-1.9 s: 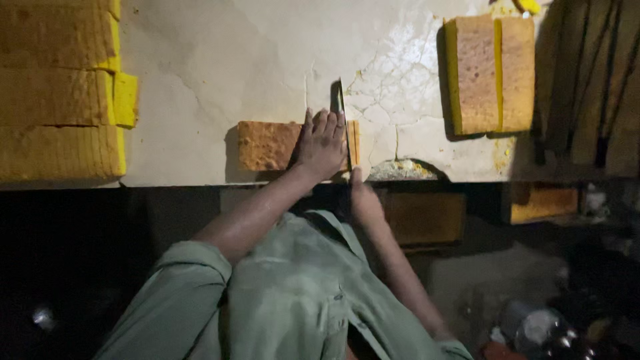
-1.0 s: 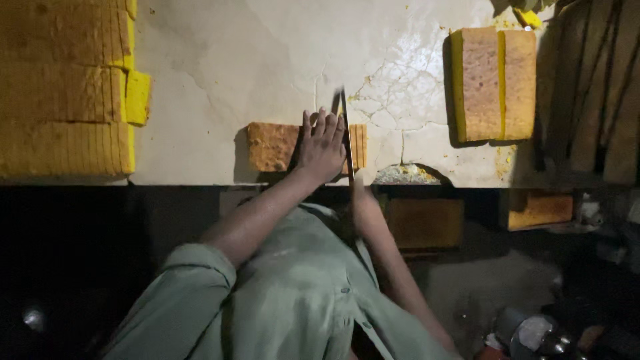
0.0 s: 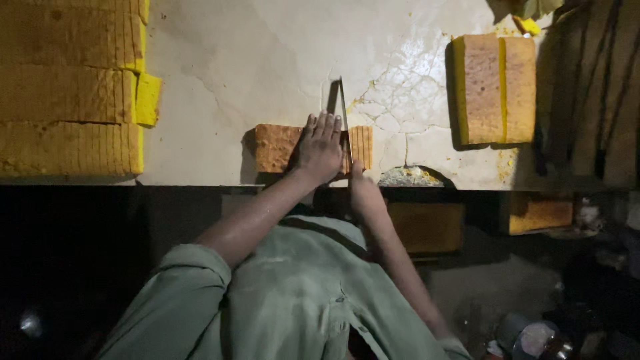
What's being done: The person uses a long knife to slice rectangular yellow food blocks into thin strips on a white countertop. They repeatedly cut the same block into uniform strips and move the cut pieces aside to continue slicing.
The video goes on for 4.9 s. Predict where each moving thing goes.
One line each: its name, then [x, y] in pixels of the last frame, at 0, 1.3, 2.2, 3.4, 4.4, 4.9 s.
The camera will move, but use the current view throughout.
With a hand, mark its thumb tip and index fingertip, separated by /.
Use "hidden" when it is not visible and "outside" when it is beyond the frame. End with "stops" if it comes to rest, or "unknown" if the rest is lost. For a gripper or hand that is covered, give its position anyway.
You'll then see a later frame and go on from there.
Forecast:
long knife: [346, 125] [338, 111] [338, 167] [339, 172] [332, 130] [327, 121]
left hand: [341, 147]/[338, 117] [334, 147]/[333, 118] [332, 151]/[327, 121] [331, 154]/[326, 124] [327, 149]/[324, 120] [326, 147]/[319, 118]
right hand: [349, 188]/[357, 160] [348, 170]/[349, 170] [339, 238]/[351, 204] [338, 247]/[349, 208] [337, 198]/[346, 168] [332, 177]/[345, 162]

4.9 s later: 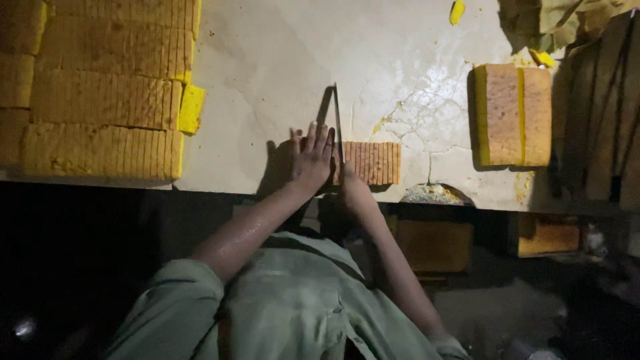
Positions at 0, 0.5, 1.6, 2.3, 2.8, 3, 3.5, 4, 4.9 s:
long knife: [338, 128] [338, 146] [341, 178] [337, 188] [331, 146] [331, 185] [331, 181] [324, 121] [327, 190]
left hand: [337, 152]/[331, 125] [333, 152]/[330, 123] [331, 157]/[329, 128] [328, 159]/[326, 130] [322, 157]/[324, 129] [325, 158]/[323, 128] [322, 156]/[321, 128] [317, 152]/[318, 129] [315, 157]/[313, 127]
right hand: [340, 181]/[353, 168] [331, 214]/[345, 181] [346, 225]/[347, 202] [329, 250]/[344, 214] [336, 199]/[340, 192] [328, 238]/[337, 219] [326, 237]/[336, 213] [321, 189]/[332, 170] [323, 244]/[336, 229]

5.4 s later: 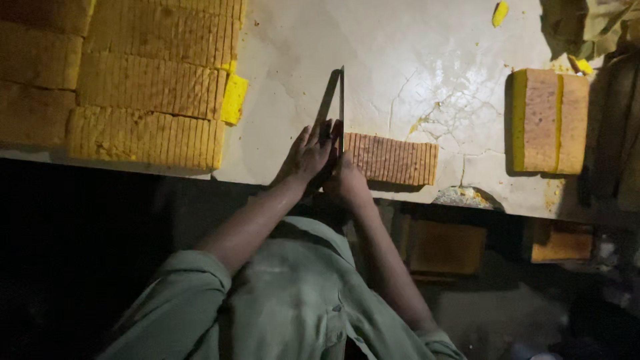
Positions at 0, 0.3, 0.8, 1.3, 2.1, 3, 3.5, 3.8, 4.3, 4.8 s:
long knife: [342, 112] [344, 187] [350, 124] [340, 154] [418, 179] [427, 90] outside [376, 34] [550, 84] [506, 156]
yellow cake block with brown crust: [379, 159] [379, 159] [379, 159] [379, 159] [379, 159] [373, 129] outside stops
left hand: [333, 146]/[337, 121] [335, 150]/[336, 119] [328, 152]/[326, 128] [333, 146]/[334, 119] [319, 139]/[315, 109] [336, 154]/[336, 123] outside [346, 57]/[342, 21] [358, 178]/[339, 150] [456, 156]/[474, 144]
right hand: [336, 163]/[342, 163] [336, 247]/[346, 222] [323, 197]/[349, 178] [324, 217]/[331, 198] [386, 232]/[402, 214] [422, 146]/[421, 137] outside [398, 93]/[401, 78] [508, 150]/[509, 152] [476, 201]/[480, 201]

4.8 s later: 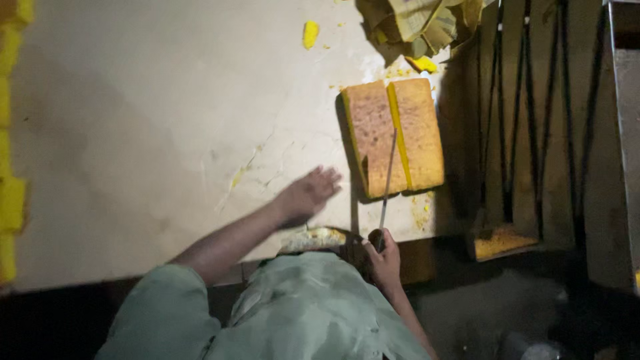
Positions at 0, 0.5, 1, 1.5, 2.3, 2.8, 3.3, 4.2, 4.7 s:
long knife: [388, 185] [436, 174] [299, 160] [294, 204] [298, 239] [308, 211] [270, 179] [272, 230] [262, 185]
yellow cake block with brown crust: [374, 140] [384, 159] [220, 218] [215, 215] [196, 220] stops
small yellow cake end piece: hidden hidden hidden hidden hidden [270, 187] [266, 81] stops
left hand: [324, 201]/[340, 183] [386, 122]/[390, 102] [189, 204]/[162, 180] [270, 228]/[274, 178] [280, 210]/[274, 182] [275, 216]/[274, 206] [255, 209]/[249, 187] [253, 209]/[245, 180] [250, 207]/[242, 177]
right hand: [365, 241]/[373, 239] [391, 226]/[405, 215] [301, 231]/[299, 216] [298, 267]/[305, 243] [304, 301]/[309, 268] [296, 274]/[307, 262] [281, 237]/[285, 223] [276, 290]/[285, 262] [268, 247]/[279, 240]

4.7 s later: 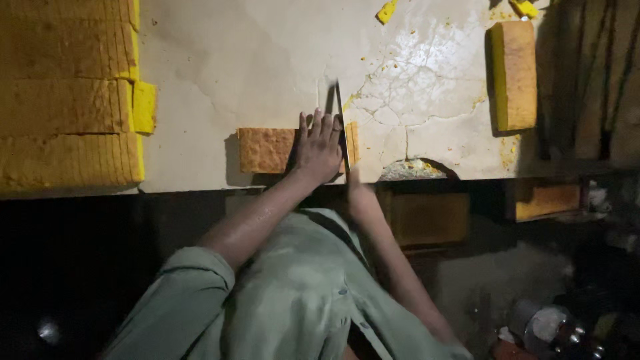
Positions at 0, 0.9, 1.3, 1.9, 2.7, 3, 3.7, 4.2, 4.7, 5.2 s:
long knife: [343, 130] [339, 148] [344, 173] [343, 175] [331, 147] [331, 146] [335, 173] [324, 122] [322, 117] [323, 139]
left hand: [338, 148]/[332, 118] [334, 148]/[329, 118] [331, 149]/[326, 120] [330, 150]/[324, 121] [327, 151]/[320, 121] [323, 151]/[318, 121] [322, 152]/[315, 123] [317, 153]/[313, 124] [315, 147]/[310, 121] [316, 151]/[307, 120]
right hand: [347, 189]/[354, 184] [345, 215]/[354, 185] [345, 240]/[357, 202] [340, 231]/[350, 196] [340, 219]/[349, 189] [336, 204]/[345, 179] [340, 227]/[348, 201] [335, 183]/[338, 172] [322, 182]/[331, 161] [323, 209]/[339, 178]

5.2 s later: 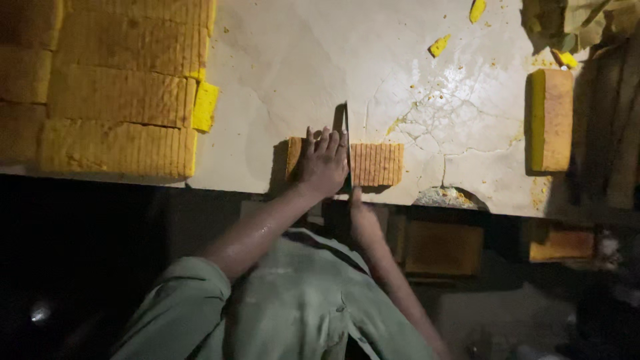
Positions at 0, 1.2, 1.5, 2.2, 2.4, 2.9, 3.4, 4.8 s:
long knife: [349, 150] [341, 158] [341, 127] [340, 137] [344, 200] [337, 160] [332, 129] [329, 155]
left hand: [344, 161]/[340, 130] [339, 158]/[335, 132] [334, 156]/[333, 130] [333, 169]/[333, 143] [336, 171]/[332, 141] [330, 168]/[329, 140] [326, 163]/[327, 141] [322, 165]/[321, 137]
right hand: [340, 217]/[359, 189] [341, 232]/[355, 199] [340, 185]/[350, 169] [340, 205]/[350, 184] [341, 246]/[350, 237] [331, 228]/[350, 196] [332, 188]/[333, 179] [323, 222]/[342, 204]

